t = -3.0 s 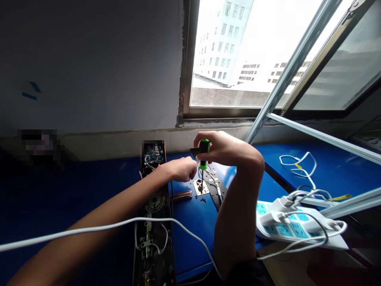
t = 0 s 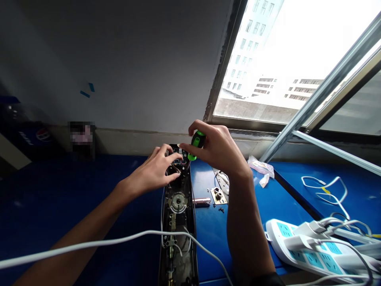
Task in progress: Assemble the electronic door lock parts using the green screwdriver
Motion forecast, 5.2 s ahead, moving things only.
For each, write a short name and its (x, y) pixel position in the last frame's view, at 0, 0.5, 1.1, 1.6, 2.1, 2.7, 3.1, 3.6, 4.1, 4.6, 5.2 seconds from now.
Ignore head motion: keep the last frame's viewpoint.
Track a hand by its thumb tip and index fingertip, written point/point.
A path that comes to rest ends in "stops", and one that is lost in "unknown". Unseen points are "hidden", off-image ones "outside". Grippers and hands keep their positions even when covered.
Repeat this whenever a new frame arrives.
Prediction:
green and black screwdriver: (196, 146) (197, 145) (197, 145) (198, 144) (198, 145) (199, 145) (198, 146) (196, 145) (208, 140) (197, 144) (196, 145)
left hand: (180, 174)/(182, 161) (178, 181)/(181, 152) (178, 183)/(183, 154) (178, 183)/(183, 155) (177, 184)/(183, 156) (178, 184)/(183, 156) (178, 184)/(184, 156) (178, 185)/(183, 156) (190, 177)/(189, 173) (186, 180)/(186, 171) (184, 180)/(186, 171)
right hand: (185, 145)/(191, 141) (187, 145)/(189, 143) (190, 148)/(182, 138) (191, 149)/(182, 136) (190, 147)/(185, 137) (189, 148)/(185, 137) (191, 146)/(186, 138) (191, 150)/(185, 138) (209, 143)/(201, 130) (199, 148)/(191, 140) (197, 150)/(190, 142)

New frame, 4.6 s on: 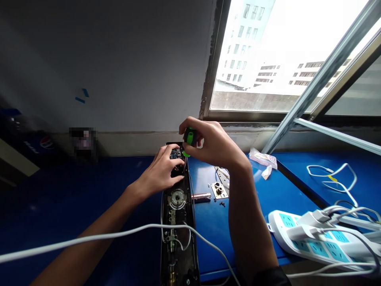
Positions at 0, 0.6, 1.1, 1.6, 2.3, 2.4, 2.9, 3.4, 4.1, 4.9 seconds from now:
green and black screwdriver: (189, 141) (188, 142) (191, 142) (191, 141) (221, 145) (225, 150) (235, 156) (232, 153) (172, 130) (167, 136)
left hand: (184, 177)/(184, 168) (182, 177)/(184, 169) (181, 177)/(184, 166) (180, 181)/(185, 169) (197, 171)/(199, 174) (202, 172)/(205, 177) (205, 179)/(212, 184) (206, 177)/(214, 179) (162, 162)/(167, 160) (164, 168)/(170, 163)
right hand: (191, 144)/(182, 137) (189, 146)/(181, 139) (190, 147)/(183, 139) (190, 147)/(184, 140) (217, 147)/(215, 139) (221, 153)/(219, 147) (232, 160)/(232, 154) (228, 157)/(228, 150) (165, 132)/(165, 114) (150, 141)/(158, 124)

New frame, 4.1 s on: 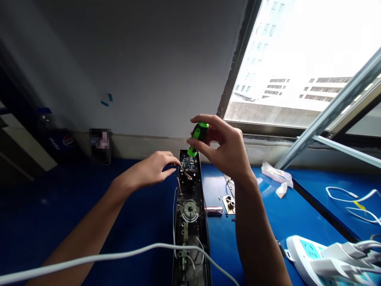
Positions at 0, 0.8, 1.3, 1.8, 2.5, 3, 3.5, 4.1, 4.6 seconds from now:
green and black screwdriver: (197, 141) (188, 146) stops
left hand: (178, 169)/(182, 168) (178, 175)/(184, 170) (179, 176)/(183, 172) (183, 182)/(183, 169) stops
right hand: (190, 142)/(191, 125) (172, 148)/(181, 133) (178, 146)/(176, 132) (184, 147)/(180, 132) (186, 149)/(179, 136) (186, 153)/(175, 137) (182, 151)/(177, 138) (184, 152)/(179, 137) (188, 151)/(179, 136)

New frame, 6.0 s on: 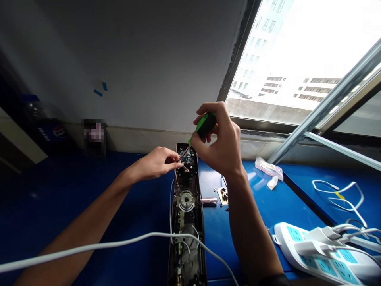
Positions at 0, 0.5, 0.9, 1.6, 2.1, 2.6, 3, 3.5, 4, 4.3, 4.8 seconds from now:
green and black screwdriver: (201, 130) (231, 146) (241, 156) (246, 157) (247, 157) (234, 143) (211, 137) (205, 139) (206, 137) (204, 139) (208, 138)
left hand: (186, 166)/(176, 170) (204, 185)/(194, 189) (214, 183)/(213, 182) (215, 185)/(220, 187) (213, 181)/(219, 184) (202, 169)/(202, 170) (191, 166)/(193, 164) (186, 163)/(192, 164) (191, 168)/(192, 159) (192, 179)/(194, 154) (190, 180)/(195, 156)
right hand: (200, 137)/(196, 117) (226, 152)/(222, 136) (238, 160)/(235, 149) (243, 162)/(241, 150) (244, 162)/(242, 151) (229, 148)/(228, 134) (209, 142)/(205, 129) (205, 143)/(198, 130) (194, 138)/(201, 131) (197, 139)/(196, 132) (204, 142)/(198, 129)

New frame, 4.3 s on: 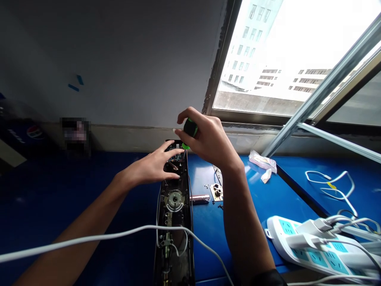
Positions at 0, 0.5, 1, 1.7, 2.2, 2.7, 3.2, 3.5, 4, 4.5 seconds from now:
right hand: (180, 134)/(179, 127) (189, 137)/(181, 124) (188, 135)/(183, 124) (189, 136)/(180, 123) (185, 137)/(183, 125) (189, 137)/(182, 123) (187, 133)/(185, 126) (187, 135)/(184, 126) (189, 136)/(184, 123) (190, 137)/(183, 123)

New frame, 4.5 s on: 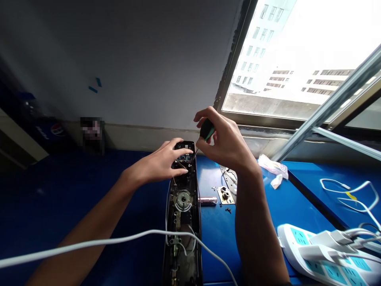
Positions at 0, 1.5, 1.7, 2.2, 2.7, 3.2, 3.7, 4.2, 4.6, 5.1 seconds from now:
green and black screwdriver: (205, 133) (241, 160) (248, 162) (251, 161) (251, 160) (244, 144) (191, 138) (181, 141) (184, 145) (185, 144)
left hand: (188, 171)/(192, 153) (216, 176)/(216, 181) (216, 180)/(216, 187) (211, 181)/(215, 186) (212, 180)/(216, 186) (199, 171)/(203, 169) (174, 172)/(180, 168) (171, 175)/(176, 170) (174, 180)/(177, 167) unknown
right hand: (201, 139)/(195, 125) (238, 161)/(233, 151) (243, 165)/(242, 157) (247, 164)/(246, 156) (246, 164)/(245, 155) (237, 147)/(239, 132) (185, 140)/(183, 124) (173, 145)/(173, 133) (174, 144)/(170, 137) (173, 143)/(172, 136)

